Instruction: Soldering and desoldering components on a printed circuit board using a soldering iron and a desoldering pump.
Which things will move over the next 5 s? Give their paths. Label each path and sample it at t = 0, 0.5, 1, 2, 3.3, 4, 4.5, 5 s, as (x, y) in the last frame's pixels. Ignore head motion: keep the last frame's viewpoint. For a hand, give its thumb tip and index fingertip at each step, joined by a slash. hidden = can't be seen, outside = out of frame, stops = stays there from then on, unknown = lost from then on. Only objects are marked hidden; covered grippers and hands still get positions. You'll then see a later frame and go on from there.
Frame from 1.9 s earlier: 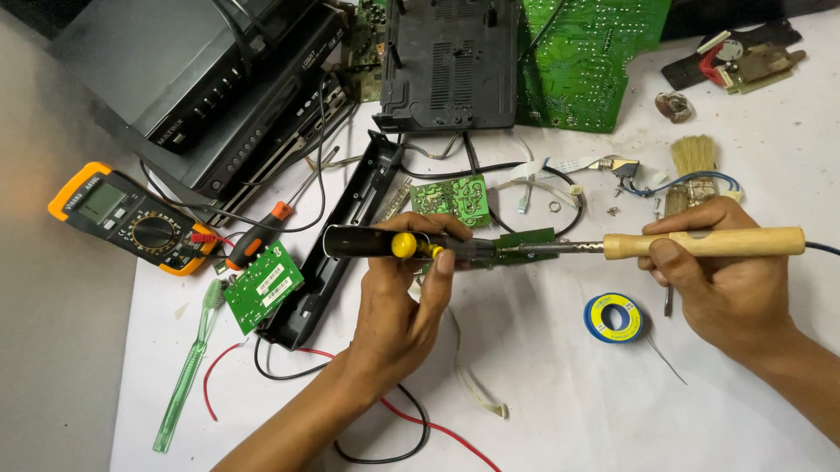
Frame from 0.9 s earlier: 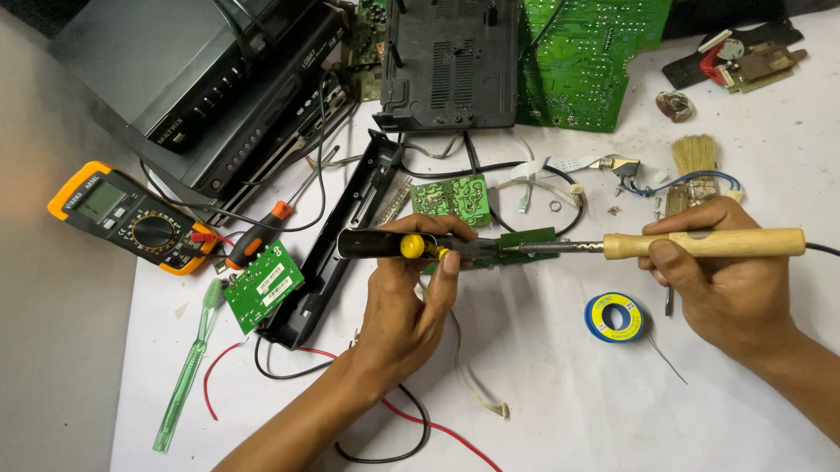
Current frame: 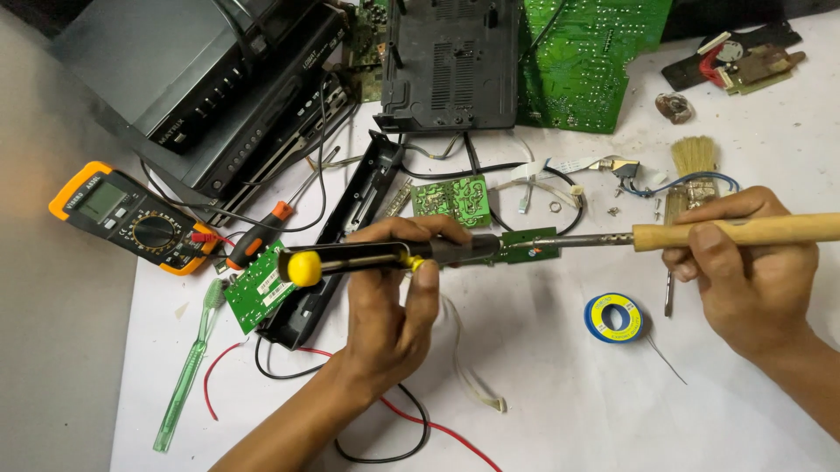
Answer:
wooden-handled soldering iron: (689, 236) (681, 227) (680, 228) (667, 242) stops
black and yellow desoldering pump: (394, 256) (352, 244) (391, 268) (413, 228) (419, 229) (417, 227) (423, 228) (425, 229)
left hand: (426, 266)/(416, 240) (258, 237)/(374, 273) (394, 262)/(413, 271) (441, 237)/(437, 218) (448, 240)/(439, 216) (444, 240)/(436, 217) (447, 240)/(440, 219) (451, 241)/(443, 221)
right hand: (699, 221)/(692, 224) (691, 213)/(682, 217) (689, 215)/(681, 217) (668, 233)/(672, 225) stops

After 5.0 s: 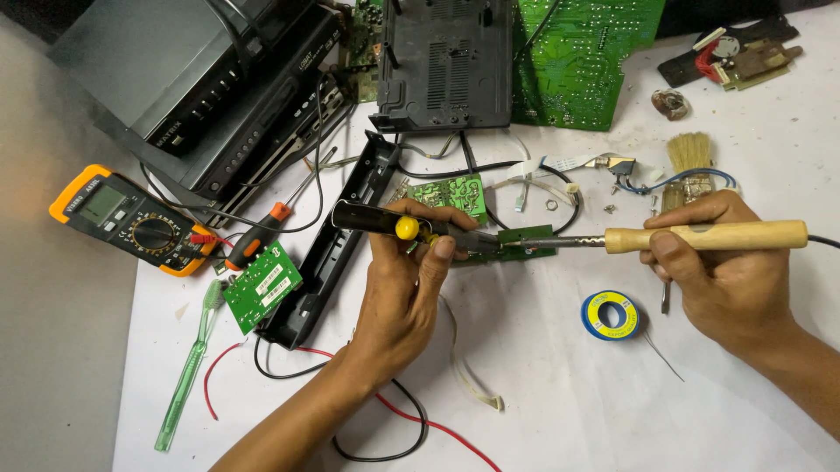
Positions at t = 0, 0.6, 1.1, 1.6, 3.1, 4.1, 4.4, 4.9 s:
wooden-handled soldering iron: (663, 239) (680, 225) (676, 225) (672, 226) (669, 231) (668, 231) (668, 230) (664, 237)
black and yellow desoldering pump: (417, 229) (351, 228) (328, 258) (344, 226) (329, 258) (333, 263) (370, 228) (386, 228)
left hand: (443, 241)/(436, 221) (371, 237)/(373, 205) (258, 232)/(340, 299) (325, 213)/(368, 221) (311, 244)/(338, 256) (285, 252)/(351, 257) (404, 247)/(384, 198) (422, 236)/(408, 226)
right hand: (661, 228)/(665, 223) (689, 211)/(685, 214) (683, 210)/(680, 214) (679, 213)/(674, 215) (676, 217)/(671, 218) (673, 217)/(668, 220) (675, 218)/(670, 218) (666, 228)/(670, 222)

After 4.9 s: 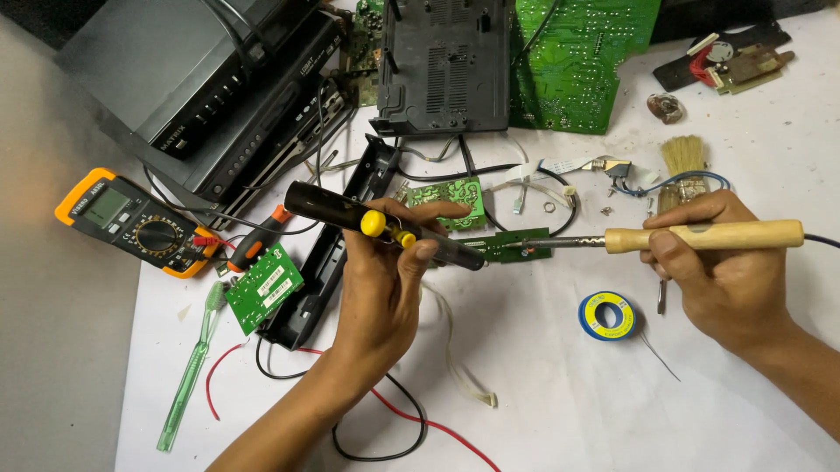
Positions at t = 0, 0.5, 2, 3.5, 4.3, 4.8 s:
wooden-handled soldering iron: (660, 239) (661, 239) (662, 238) (676, 225) (668, 233) (666, 235)
black and yellow desoldering pump: (387, 229) (405, 228) (417, 231) (317, 246) (386, 213) (380, 209)
left hand: (421, 237)/(408, 228) (433, 236)/(425, 222) (443, 241)/(440, 223) (284, 229)/(343, 265) (389, 220)/(410, 197) (384, 209)/(386, 199)
right hand: (662, 229)/(667, 224) (660, 230)/(666, 224) (663, 228)/(666, 224) (684, 211)/(680, 212) (671, 220)/(671, 219) (669, 222)/(668, 220)

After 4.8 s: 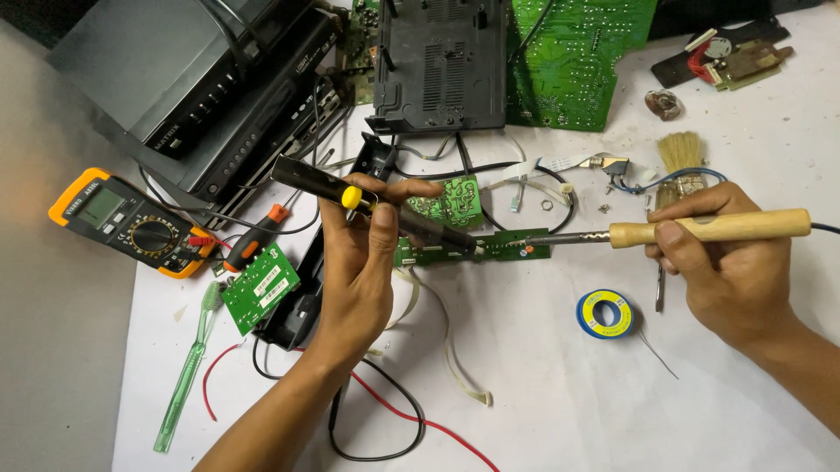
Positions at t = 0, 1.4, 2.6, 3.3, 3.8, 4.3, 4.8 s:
wooden-handled soldering iron: (664, 232) (664, 232) (663, 233) (692, 218) (692, 209) (686, 210) (682, 219)
black and yellow desoldering pump: (375, 207) (401, 215) (419, 227) (326, 214) (421, 278) (403, 284) (398, 277)
long narrow green circuit board: (463, 250) (463, 250) (463, 250) (463, 250) (464, 248) (453, 265) (448, 269)
left hand: (379, 208)/(381, 197) (413, 219)/(404, 204) (444, 236)/(434, 215) (344, 219)/(345, 183) (443, 275)/(434, 262) (384, 295)/(425, 266) (463, 289)/(405, 279)
right hand: (667, 219)/(666, 218) (668, 219)/(669, 218) (668, 220)/(666, 220) (701, 204)/(694, 206) (705, 193)/(701, 200) (699, 195)/(693, 203) (694, 205)/(690, 206)

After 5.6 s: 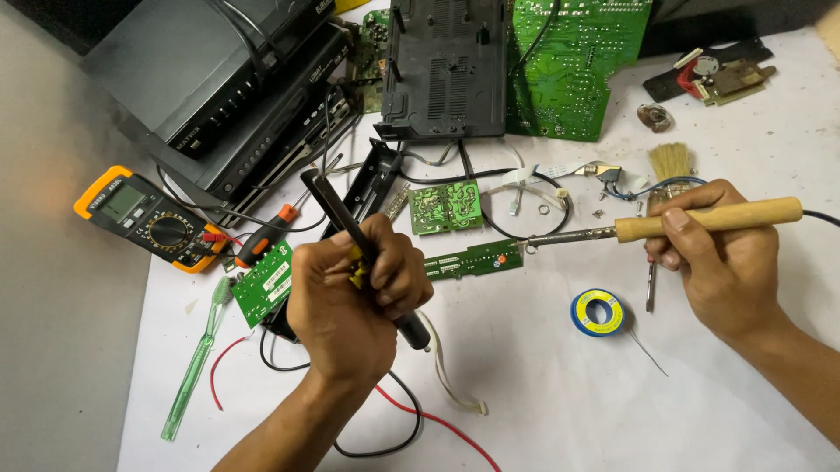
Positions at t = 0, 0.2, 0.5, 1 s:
black and yellow desoldering pump: (366, 260) (337, 236) (348, 244) (335, 262)
left hand: (351, 247)/(373, 278) (298, 206)/(348, 243) (262, 186)/(348, 237) (317, 244)/(320, 225)

